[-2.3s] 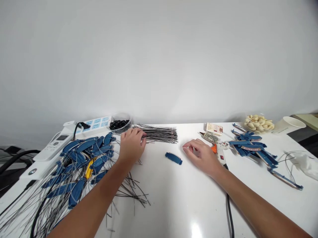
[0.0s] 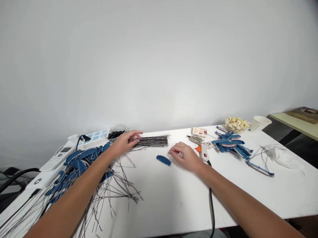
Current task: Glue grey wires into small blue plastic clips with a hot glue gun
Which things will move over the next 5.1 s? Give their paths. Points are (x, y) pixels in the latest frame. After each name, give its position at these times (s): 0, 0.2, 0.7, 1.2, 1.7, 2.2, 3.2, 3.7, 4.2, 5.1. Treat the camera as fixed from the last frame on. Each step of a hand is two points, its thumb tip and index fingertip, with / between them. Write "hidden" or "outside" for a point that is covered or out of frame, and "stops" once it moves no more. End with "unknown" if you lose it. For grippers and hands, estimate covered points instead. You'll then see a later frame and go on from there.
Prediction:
pile of blue clips with grey wires attached: (82, 167) (82, 167) (82, 167) (82, 167) (76, 179) (69, 179) (78, 179) (72, 183) stops
left hand: (140, 140)/(142, 134) (137, 142)/(139, 133) (139, 141)/(139, 141) (148, 183)/(147, 158) (119, 189)/(120, 176) (107, 192)/(110, 180) (113, 157)/(116, 156) (105, 174)/(114, 165) (99, 190)/(107, 185) (92, 219)/(99, 197)
right hand: (172, 152)/(171, 157) (172, 153)/(170, 158) (168, 157)/(168, 159) (167, 164)/(165, 160) (167, 161)/(165, 160) (151, 161)/(149, 158) (153, 144)/(153, 144) (142, 163)/(135, 157) (143, 161)/(146, 162) (165, 154)/(167, 157)

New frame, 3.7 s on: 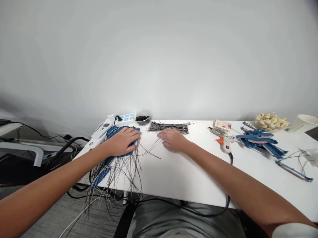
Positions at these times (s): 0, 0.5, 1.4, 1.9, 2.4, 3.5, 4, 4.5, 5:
pair of thin grey wires: hidden hidden hidden hidden hidden (167, 134) (168, 133) (167, 131) (180, 132)
left hand: (136, 145)/(142, 140) (132, 155)/(137, 154) (128, 174)/(132, 160) (117, 176)/(123, 164) (108, 177)/(117, 166) (143, 148)/(145, 141) (160, 133)/(159, 135) (159, 130)/(157, 134) (170, 134)/(171, 133)
right hand: (164, 142)/(158, 137) (165, 142)/(167, 143) (187, 137)/(189, 140) (199, 136)/(200, 140) (199, 136)/(200, 140) (197, 138)/(199, 142) (197, 137)/(198, 141) (195, 139)/(195, 142) (201, 134)/(198, 128)

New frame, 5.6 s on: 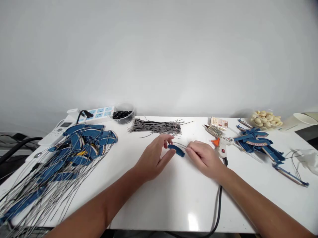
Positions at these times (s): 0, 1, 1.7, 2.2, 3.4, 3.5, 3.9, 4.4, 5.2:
pair of thin grey wires: (180, 144) (179, 138) (179, 141) (179, 152) (186, 148) (186, 148) (183, 156) (183, 158) (184, 159)
left hand: (173, 150)/(173, 139) (166, 140)/(169, 135) (167, 140)/(165, 143) (175, 150)/(172, 153) (178, 155)/(179, 155) (178, 153)/(178, 154) (181, 158)/(183, 160) (180, 157)/(180, 164) (181, 158)/(180, 167)
right hand: (188, 149)/(195, 158) (191, 145)/(190, 152) (189, 145)/(192, 150) (183, 153)/(181, 154) (192, 148)/(200, 157) (192, 149)/(200, 158) (186, 158)/(183, 157) (187, 158)/(186, 158) (188, 160)/(187, 160)

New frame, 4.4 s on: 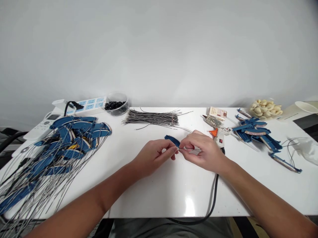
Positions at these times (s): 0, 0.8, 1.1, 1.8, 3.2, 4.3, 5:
pair of thin grey wires: (180, 149) (180, 151) (180, 151) (181, 150) (179, 145) (177, 134) (176, 136)
left hand: (176, 148)/(176, 156) (177, 150)/(177, 158) (177, 150)/(176, 159) (177, 150)/(177, 158) (175, 148)/(174, 151) (165, 135)/(164, 129) (166, 134)/(166, 133)
right hand: (183, 150)/(182, 150) (184, 151)/(184, 152) (185, 152)/(185, 153) (187, 152)/(183, 151) (183, 147)/(178, 145) (190, 133)/(189, 132) (187, 137)/(188, 141)

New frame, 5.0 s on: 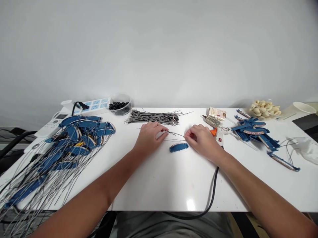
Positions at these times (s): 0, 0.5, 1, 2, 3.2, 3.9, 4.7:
pair of thin grey wires: (176, 135) (180, 139) (178, 140) (180, 141) (181, 142) (180, 143) (179, 144)
left hand: (167, 133)/(167, 132) (175, 141)/(180, 138) (175, 143)/(174, 146) (176, 147)/(175, 152) (176, 148)/(179, 144) (176, 148)/(178, 145) (175, 148)/(176, 145)
right hand: (187, 136)/(188, 140) (179, 145)/(180, 147) (181, 145)/(184, 149) (183, 147)/(186, 150) (185, 148)/(188, 150) (185, 147)/(186, 149) (183, 146)/(181, 146)

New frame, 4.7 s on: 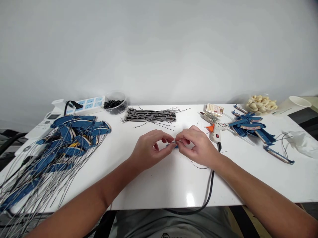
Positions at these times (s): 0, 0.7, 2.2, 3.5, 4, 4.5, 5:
small blue plastic clip: (176, 145) (176, 145) (176, 145) (176, 146) (163, 130) (156, 126) (160, 124)
white hot glue gun with orange trigger: (215, 124) (215, 124) (215, 124) (215, 123) (207, 110) (192, 132) (189, 133)
pair of thin grey wires: (175, 141) (176, 139) (171, 136) (179, 134) (179, 134) hidden hidden
left hand: (172, 146)/(173, 143) (174, 145)/(175, 140) (159, 133)/(155, 138) (174, 145)/(174, 137) (163, 134)/(164, 133) (155, 122)/(165, 128) (159, 123)/(169, 125)
right hand: (180, 143)/(178, 144) (179, 140)/(177, 141) (186, 135)/(185, 138) (208, 130)/(224, 140) (199, 124)/(196, 124) (185, 141)/(182, 141) (184, 144)/(188, 149)

